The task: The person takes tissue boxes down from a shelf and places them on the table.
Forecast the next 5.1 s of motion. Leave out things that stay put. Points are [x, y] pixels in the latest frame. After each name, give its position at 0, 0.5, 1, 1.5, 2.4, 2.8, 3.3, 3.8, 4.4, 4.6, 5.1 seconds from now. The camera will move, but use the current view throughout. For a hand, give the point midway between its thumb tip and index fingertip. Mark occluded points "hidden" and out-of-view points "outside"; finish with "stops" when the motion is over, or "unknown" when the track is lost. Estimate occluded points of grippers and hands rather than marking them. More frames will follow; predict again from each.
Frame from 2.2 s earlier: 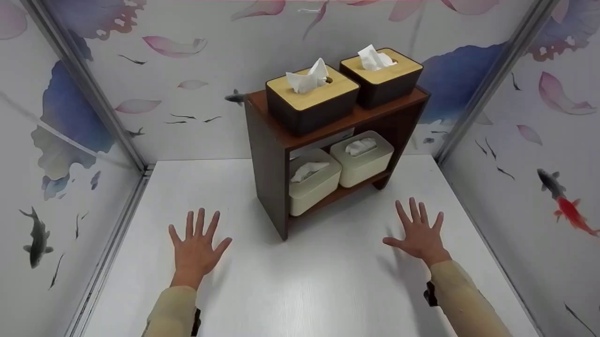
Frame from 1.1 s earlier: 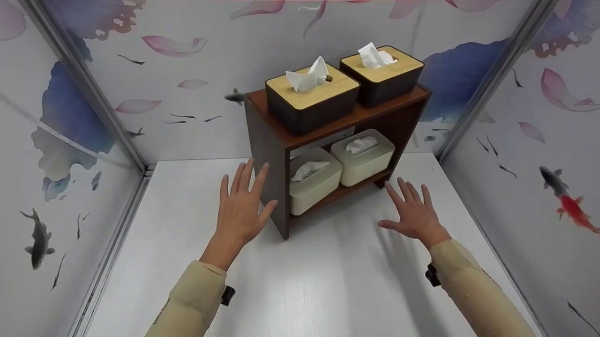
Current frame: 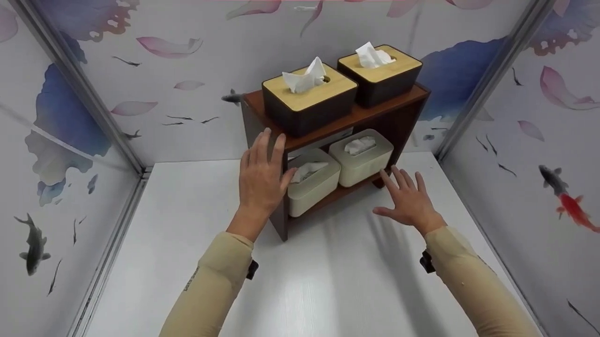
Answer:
brown wooden shelf: [331, 145] [330, 144] [327, 143] [322, 142] [312, 139] [303, 140] [293, 137] [287, 136] stops
left hand: [295, 154] [294, 151] [283, 149] [269, 147] [244, 144] [236, 142] [216, 133] [208, 132] [216, 127] [221, 125] [223, 129]
right hand: [382, 192] [383, 186] [392, 178] [404, 159] [395, 124] [390, 127] [376, 130] stops

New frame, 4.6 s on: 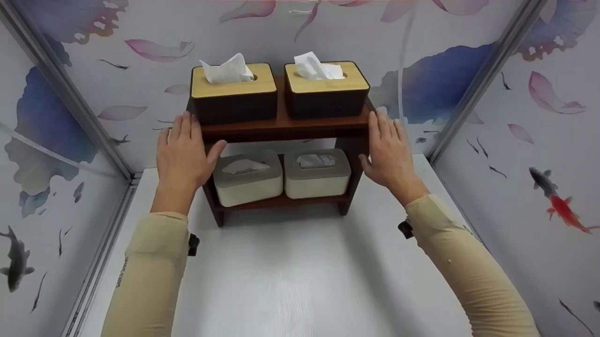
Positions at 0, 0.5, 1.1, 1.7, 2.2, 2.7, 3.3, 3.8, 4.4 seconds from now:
right hand: [370, 135] [370, 135] [369, 123] [352, 102] unknown

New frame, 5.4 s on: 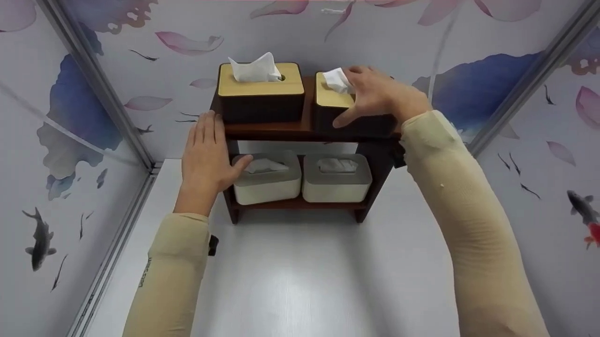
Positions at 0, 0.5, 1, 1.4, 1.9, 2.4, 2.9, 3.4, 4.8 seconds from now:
black tissue box with wooden lid: [355, 101] [357, 109] [354, 124] [350, 141] [347, 167] [348, 191] [353, 210] [357, 231] [405, 239]
right hand: [339, 101] [344, 107] [338, 126] [335, 145] [333, 173] [337, 196] [341, 214] [346, 233] [392, 236]

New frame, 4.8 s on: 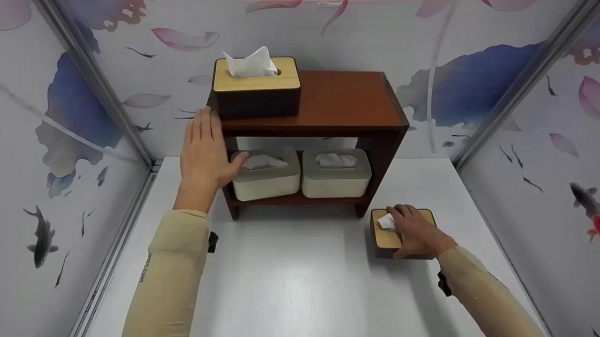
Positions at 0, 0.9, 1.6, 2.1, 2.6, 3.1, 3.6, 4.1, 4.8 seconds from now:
black tissue box with wooden lid: [404, 233] [420, 234] [426, 240] stops
right hand: [391, 231] [413, 236] [420, 240] [416, 238] [396, 230] [364, 234] [333, 231] [312, 216] [305, 162]

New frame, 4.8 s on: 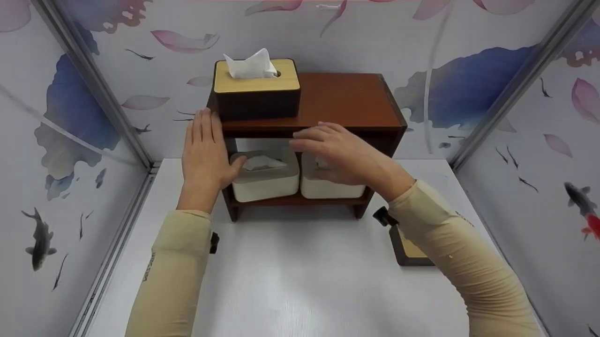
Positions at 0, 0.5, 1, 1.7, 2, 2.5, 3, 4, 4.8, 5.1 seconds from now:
black tissue box with wooden lid: [257, 88] [257, 88] [257, 88] [257, 88] [257, 88] [257, 89] [258, 90] [261, 96] [274, 109] [280, 113]
right hand: [305, 162] [306, 116] [289, 96] [268, 85] [260, 79] [255, 75] [254, 81] [258, 93] [268, 104] [275, 109]

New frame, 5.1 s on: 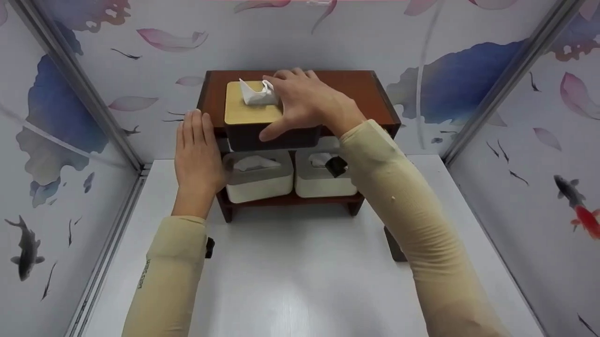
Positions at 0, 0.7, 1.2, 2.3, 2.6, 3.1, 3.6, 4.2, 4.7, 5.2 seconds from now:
black tissue box with wooden lid: [273, 113] [282, 132] [286, 156] [305, 185] [312, 193] [318, 208] [324, 221] [340, 235] [351, 235] [357, 236]
right hand: [267, 109] [276, 129] [281, 153] [300, 183] [306, 190] [313, 207] [319, 219] [336, 231] [347, 232] [354, 234]

